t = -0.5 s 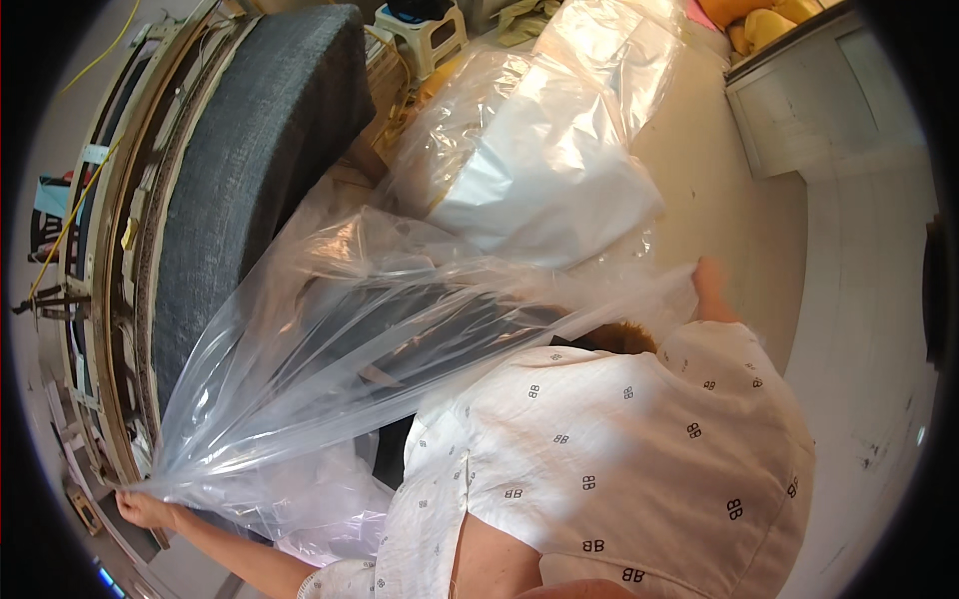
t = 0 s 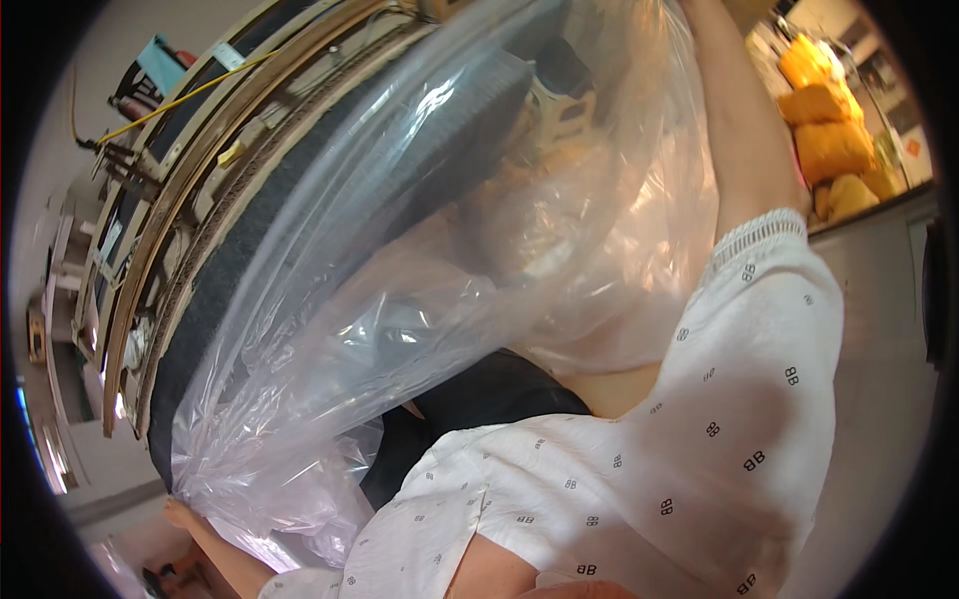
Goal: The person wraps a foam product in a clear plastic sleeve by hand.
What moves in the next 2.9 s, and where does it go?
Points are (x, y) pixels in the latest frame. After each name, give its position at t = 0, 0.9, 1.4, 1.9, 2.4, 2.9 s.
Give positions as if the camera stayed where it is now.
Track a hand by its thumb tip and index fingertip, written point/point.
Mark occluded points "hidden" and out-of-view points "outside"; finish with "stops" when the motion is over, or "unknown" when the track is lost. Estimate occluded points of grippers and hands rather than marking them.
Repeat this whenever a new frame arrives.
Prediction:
clear plastic sleeve: (427, 270) (366, 309) (362, 379) (313, 430) (391, 403) (360, 397)
left hand: (165, 490)/(168, 493) (166, 483)/(161, 485) (153, 475)/(154, 475) (157, 439)/(159, 434) (156, 436)/(159, 431) (156, 440)/(152, 442)
right hand: outside (486, 32)/(495, 17) (400, 364)/(385, 352) (496, 264)/(463, 229) (429, 298)/(417, 299) unknown

